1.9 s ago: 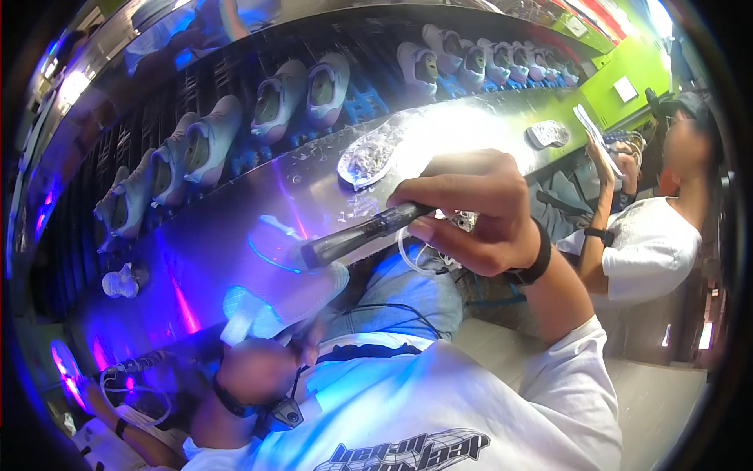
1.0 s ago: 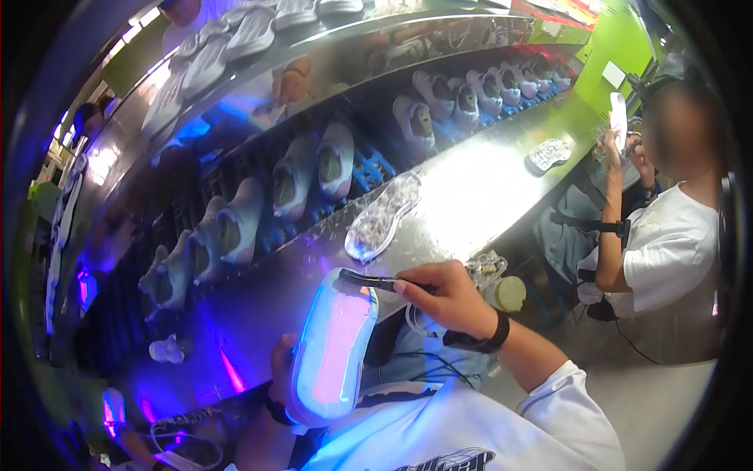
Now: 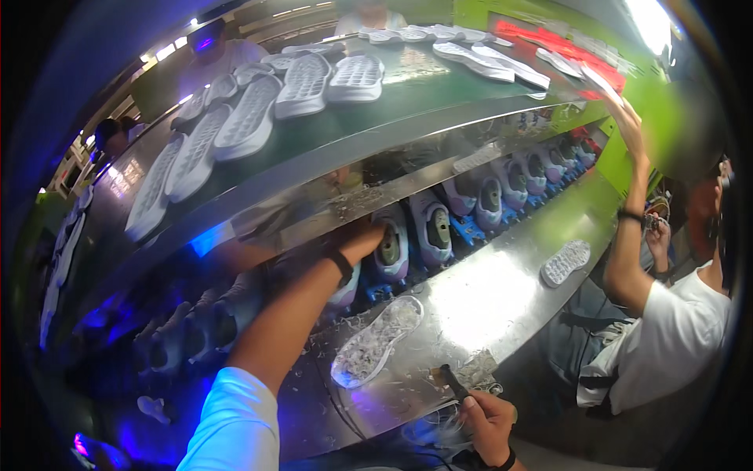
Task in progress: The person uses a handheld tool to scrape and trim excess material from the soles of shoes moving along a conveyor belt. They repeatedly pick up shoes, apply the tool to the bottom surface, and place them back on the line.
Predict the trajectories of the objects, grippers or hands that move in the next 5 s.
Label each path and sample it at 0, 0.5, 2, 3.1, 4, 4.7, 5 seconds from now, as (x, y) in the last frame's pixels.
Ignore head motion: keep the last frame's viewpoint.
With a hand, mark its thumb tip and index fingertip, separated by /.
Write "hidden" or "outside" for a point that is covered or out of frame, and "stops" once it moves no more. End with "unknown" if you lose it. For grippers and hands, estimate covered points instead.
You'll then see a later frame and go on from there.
black-handled brush: (456, 386) (447, 398) (293, 440) outside outside (271, 442) (282, 443)
white and lilac sneaker: (391, 245) (322, 293) stops
white and lilac sneaker: (341, 286) (283, 299) outside outside (257, 463) (215, 435) (205, 429)
left hand: (387, 225)/(372, 210) (282, 273)/(278, 273) outside outside/(258, 470) (275, 468)/(240, 439) (254, 452)/(229, 421) (250, 449)/(221, 409)
right hand: (469, 399)/(460, 399) (458, 414)/(451, 409) (305, 449)/(311, 452) outside outside (285, 456)/(279, 441) (294, 452)/(289, 440)

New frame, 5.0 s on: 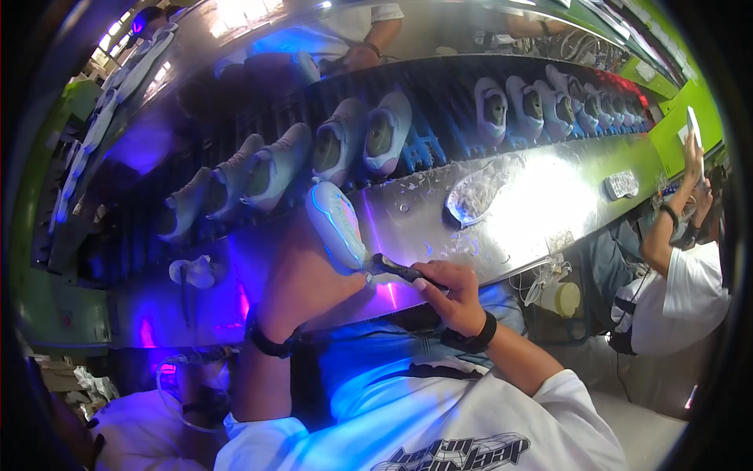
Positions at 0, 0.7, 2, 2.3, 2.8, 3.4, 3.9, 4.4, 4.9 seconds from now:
black-handled brush: (402, 272) (426, 254) (454, 298) (455, 322) (481, 317) (484, 267) (483, 271) (475, 245) (520, 246)
white and lilac sneaker: (337, 230) (365, 309) (381, 309) (370, 300) (371, 290) (383, 290) (374, 295) (418, 310) (417, 276)
left hand: (360, 280)/(341, 221) (373, 355)/(342, 268) (385, 349)/(359, 264) (362, 321)/(342, 258) (343, 306)/(329, 239) (379, 330)/(368, 269) (369, 321)/(404, 312) (407, 321)/(405, 264) (434, 339)/(395, 235)
right hand: (416, 283)/(410, 269) (452, 272)/(446, 260) (482, 315)/(477, 294) (489, 331)/(482, 312) (522, 324)/(515, 305) (537, 269)/(526, 243) (520, 274)/(510, 247) (498, 264)/(491, 257) (510, 311)/(518, 258)

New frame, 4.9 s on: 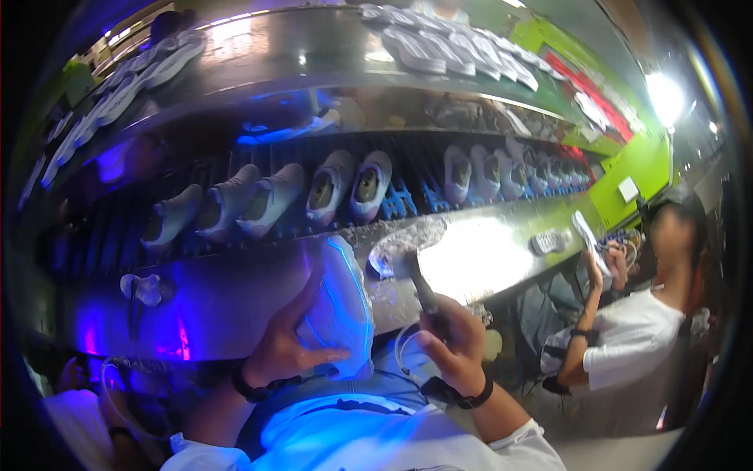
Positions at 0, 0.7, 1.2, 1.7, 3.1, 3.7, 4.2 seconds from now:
black-handled brush: (424, 288) (407, 245) (407, 233) (378, 265) (458, 294) (452, 298) (423, 298)
white and lilac sneaker: (339, 309) (353, 320) (354, 326) (336, 326) (428, 169) (398, 184) (398, 184)
white and lilac sneaker: (371, 186) (371, 186) (371, 186) (371, 186) hidden (345, 189) (326, 255)
left hand: (346, 360)/(322, 270) (359, 368)/(334, 279) (356, 366)/(340, 295) (330, 373)/(326, 309) (438, 176)/(431, 156) (358, 187)/(351, 164) (308, 241)/(317, 229)
right hand: (411, 340)/(423, 299) (366, 325)/(408, 260) (381, 284)/(402, 244) (366, 309)/(371, 276) (470, 317)/(460, 307) (457, 320)/(449, 311) (422, 330)/(425, 309)

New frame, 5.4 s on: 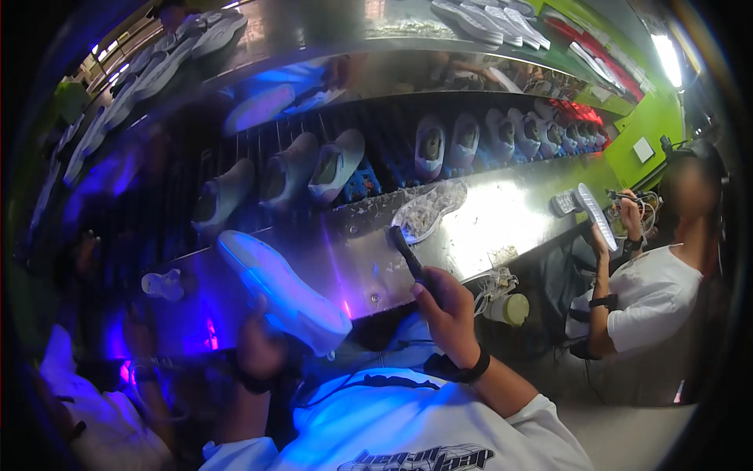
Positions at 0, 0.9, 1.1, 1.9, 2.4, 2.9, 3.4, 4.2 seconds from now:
black-handled brush: (411, 259) (383, 268) (375, 270) (346, 290) (339, 308) (341, 304) (353, 329) (409, 297)
white and lilac sneaker: (286, 294) (274, 271) (284, 302) (288, 319) (289, 323) (291, 326) (298, 323) (343, 281)
left hand: (265, 301)/(274, 288) (312, 304)/(285, 260) (317, 320)/(291, 274) (322, 340)/(296, 315) (316, 337)/(293, 320) (316, 336)/(300, 318) (325, 333)/(303, 305) (348, 299)/(334, 251)
right hand: (413, 290)/(419, 274) (397, 282)/(392, 291) (393, 285)/(382, 289) (361, 299)/(360, 307) (358, 315)/(357, 322) (356, 315)/(356, 318) (372, 337)/(368, 329) (432, 312)/(427, 293)

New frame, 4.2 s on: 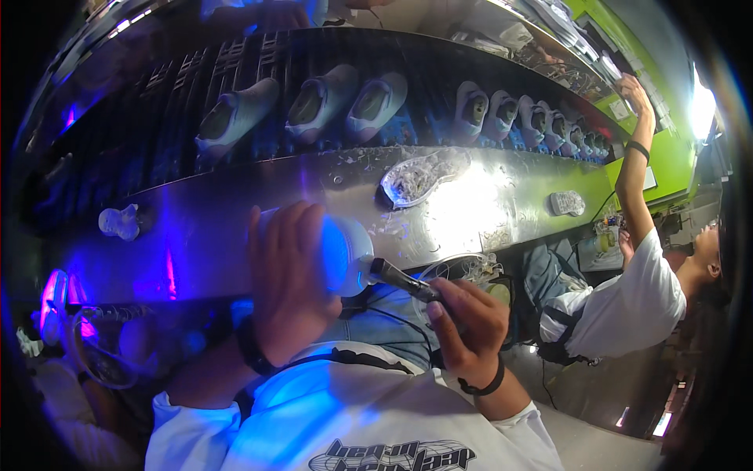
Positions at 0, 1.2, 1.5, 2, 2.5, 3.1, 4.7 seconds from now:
black-handled brush: (406, 281) (351, 208) (345, 216) (335, 235) (353, 239) (372, 241) (415, 267)
white and lilac sneaker: (332, 256) (294, 193) (290, 187) (278, 180) (273, 230) (309, 279) (312, 262)
left hand: (327, 269)/(322, 208) (307, 236)/(305, 171) (304, 232)/(300, 175) (287, 227)/(278, 153) (273, 252)/(243, 180) (305, 311)/(286, 218) (294, 284)/(277, 222)
right hand: (430, 304)/(429, 281) (367, 235)/(366, 213) (360, 238)/(360, 216) (350, 252)/(349, 238) (374, 262)/(368, 245) (396, 265)/(395, 251) (468, 276)/(465, 251)

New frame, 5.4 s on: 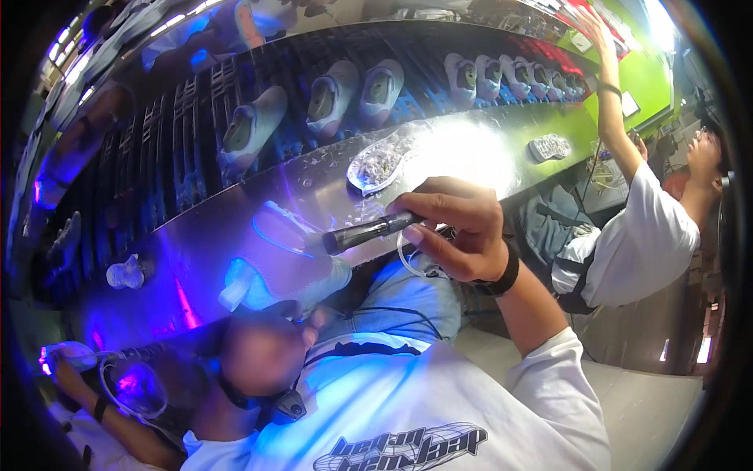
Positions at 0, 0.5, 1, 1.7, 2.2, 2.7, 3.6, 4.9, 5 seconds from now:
black-handled brush: (372, 231) (380, 238) (376, 219) (475, 209) (468, 213) (456, 229) (312, 258) (291, 309) (292, 314)
white and lilac sneaker: (285, 259) (291, 269) (316, 258) (441, 75) (402, 87) stops
white and lilac sneaker: (380, 93) (380, 93) (380, 93) (353, 104) (334, 113) (297, 118) (247, 295) (264, 326) (264, 326)
left hand: (263, 280)/(303, 285) (271, 281)/(311, 291) (270, 250)/(307, 246) (444, 76)/(427, 53) (379, 77)/(369, 57) (292, 111)/(291, 104) (264, 314)/(226, 275) (273, 337)/(241, 321) (272, 335)/(241, 320)
right hand: (411, 235)/(398, 205) (405, 246)/(398, 228) (405, 237)/(406, 226) (478, 228)/(471, 221) (470, 232)/(462, 226) (457, 252)/(450, 242) (330, 272)/(336, 287) (308, 315)/(308, 314) (311, 321)/(311, 321)

